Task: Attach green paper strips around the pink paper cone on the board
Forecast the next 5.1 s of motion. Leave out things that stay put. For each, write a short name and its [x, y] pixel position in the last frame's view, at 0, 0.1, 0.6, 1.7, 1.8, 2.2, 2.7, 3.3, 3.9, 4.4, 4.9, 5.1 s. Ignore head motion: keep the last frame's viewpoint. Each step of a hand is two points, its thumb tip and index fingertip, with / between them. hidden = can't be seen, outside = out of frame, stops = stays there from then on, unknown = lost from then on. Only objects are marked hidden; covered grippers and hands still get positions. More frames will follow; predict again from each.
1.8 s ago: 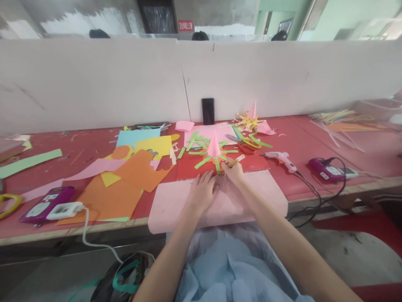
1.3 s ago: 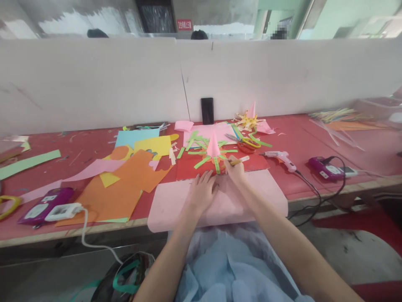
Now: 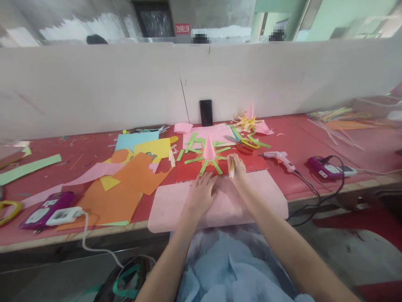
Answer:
yellow marker with white end: [232, 169] [230, 168] [228, 170] [223, 177] [223, 177] [226, 173] [235, 156] [228, 157] stops
right hand: [228, 160]/[227, 160] [229, 161]/[227, 160] [232, 164]/[228, 162] [219, 169]/[216, 166] [219, 170]/[215, 167] [221, 163]/[219, 164] [220, 154]/[221, 159] [216, 156]/[219, 161] [215, 157]/[219, 162] [218, 158]/[220, 162] stops

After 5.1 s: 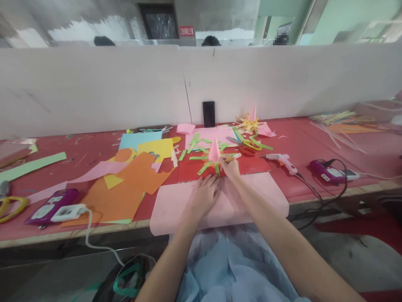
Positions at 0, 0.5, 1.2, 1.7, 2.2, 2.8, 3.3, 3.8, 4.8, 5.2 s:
yellow marker with white end: [233, 158] [233, 157] [232, 157] [242, 160] [235, 161] [235, 160] [238, 160] [238, 163] stops

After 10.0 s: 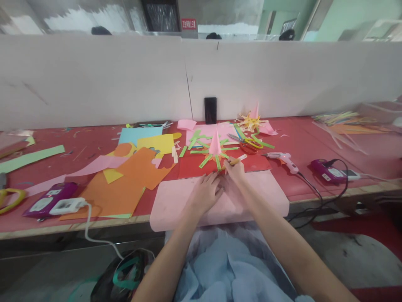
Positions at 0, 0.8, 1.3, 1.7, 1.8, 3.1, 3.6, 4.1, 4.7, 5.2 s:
yellow marker with white end: [237, 160] [238, 159] [238, 159] [244, 163] [240, 163] [229, 168] [231, 166] [232, 168] [235, 165] [222, 174]
left hand: [222, 188]/[222, 180] [222, 188]/[222, 179] [221, 188]/[222, 179] [222, 188]/[223, 179] [222, 188]/[223, 179] [215, 182]/[212, 171] [213, 181]/[208, 170] [220, 186]/[218, 173] [221, 188]/[221, 175] [221, 188]/[222, 178]
right hand: [225, 161]/[227, 168] [225, 162]/[227, 168] [226, 161]/[228, 167] [239, 154]/[236, 153] [238, 156]/[236, 153] [229, 165]/[225, 159] [232, 163]/[230, 158] [232, 164]/[230, 160] [235, 159]/[234, 156] [219, 168]/[215, 166]

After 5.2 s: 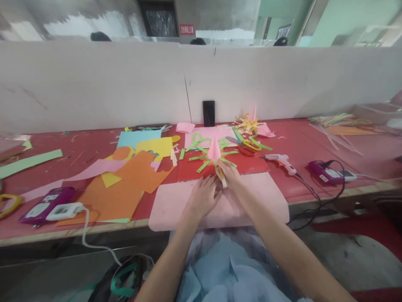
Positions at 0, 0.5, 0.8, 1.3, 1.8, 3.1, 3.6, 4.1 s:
yellow marker with white end: [222, 176] [238, 160] [234, 158] [232, 159] [237, 158] [240, 159] [238, 161] [236, 161]
right hand: [218, 170]/[215, 169] [226, 153]/[222, 158] [221, 155]/[224, 160] [220, 156]/[223, 160] [226, 156]/[227, 160] [228, 157]/[229, 162] [225, 158]/[228, 164] [223, 159]/[227, 165]

